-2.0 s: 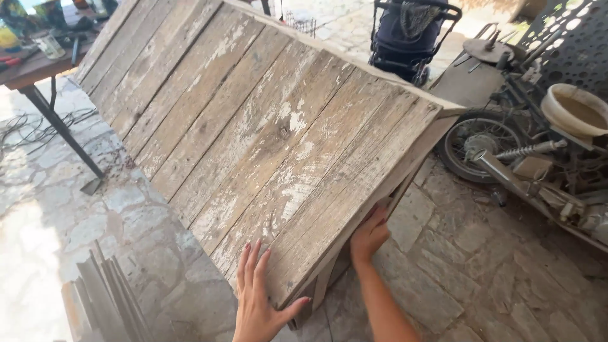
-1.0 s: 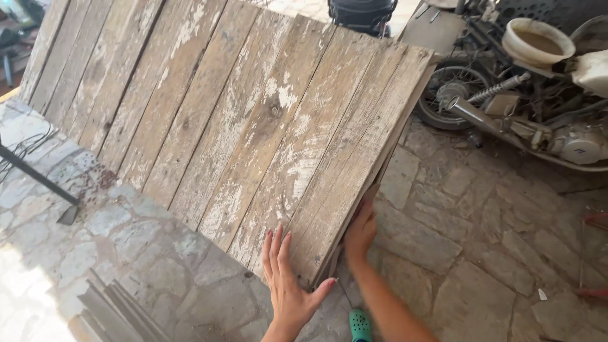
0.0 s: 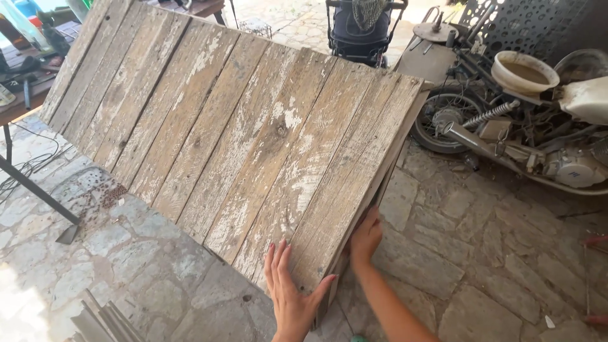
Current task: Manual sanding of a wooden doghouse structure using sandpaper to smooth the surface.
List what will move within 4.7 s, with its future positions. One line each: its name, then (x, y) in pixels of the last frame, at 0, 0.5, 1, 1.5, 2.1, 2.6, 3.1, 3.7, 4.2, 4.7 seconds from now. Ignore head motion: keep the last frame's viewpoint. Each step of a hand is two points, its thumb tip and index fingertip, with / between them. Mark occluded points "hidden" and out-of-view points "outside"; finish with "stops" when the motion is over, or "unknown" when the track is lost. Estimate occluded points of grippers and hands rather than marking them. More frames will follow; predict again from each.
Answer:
dark red sandpaper sheet: (371, 209) (357, 227) (367, 210) (359, 228) (349, 251) (355, 238) (344, 256) (370, 214) (380, 193) (401, 154)
left hand: (332, 276)/(289, 246) (332, 274)/(291, 247) (331, 274)/(294, 249) (326, 271)/(296, 248) (306, 270)/(293, 253) (306, 267)/(297, 251) (300, 271)/(291, 251) (297, 267)/(286, 249) stops
right hand: (376, 210)/(366, 230) (363, 226)/(350, 243) (373, 211)/(361, 227) (358, 236)/(350, 254) (344, 260)/(333, 277) (363, 237)/(342, 249) (349, 252)/(336, 276) (374, 210)/(364, 233) (386, 189)/(377, 208) (408, 148)/(396, 167)

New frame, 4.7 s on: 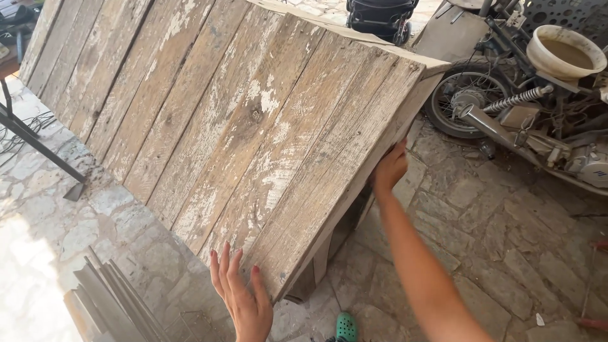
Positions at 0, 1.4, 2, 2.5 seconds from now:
dark red sandpaper sheet: (396, 147) (383, 282) (378, 233) (410, 209)
left hand: (255, 269)/(242, 251) (360, 280)/(353, 272) (360, 247)/(356, 251) (370, 243)/(360, 236)
right hand: (406, 141)/(390, 161) (394, 244)/(382, 262) (423, 236)/(404, 225) (414, 202)/(401, 204)

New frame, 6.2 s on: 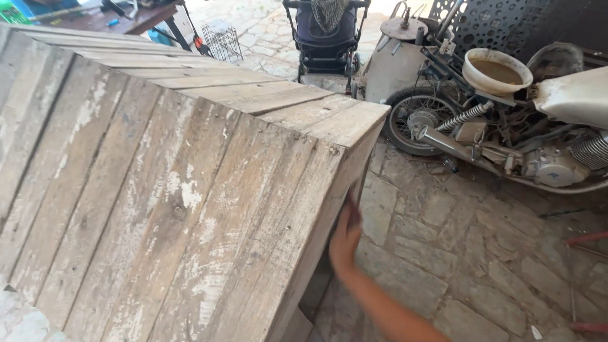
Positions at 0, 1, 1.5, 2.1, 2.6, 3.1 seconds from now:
dark red sandpaper sheet: (352, 204) (343, 241) outside (303, 336) outside outside
right hand: (345, 213)/(343, 207) (339, 238)/(341, 223) outside/(297, 325) (296, 339)/(298, 311) outside/(292, 319) outside

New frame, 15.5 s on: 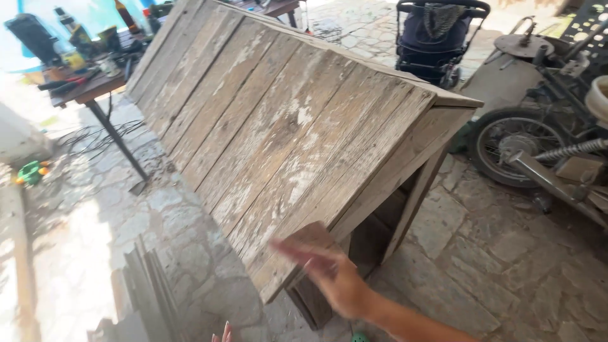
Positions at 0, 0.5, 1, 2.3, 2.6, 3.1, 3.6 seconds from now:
dark red sandpaper sheet: (312, 245) (440, 225) outside (455, 223) (453, 224) (488, 185) (506, 163)
right hand: (307, 257)/(276, 241) (456, 223)/(425, 225) outside (456, 201)/(445, 209) (444, 203)/(441, 210) (480, 164)/(481, 174) (526, 128)/(500, 141)

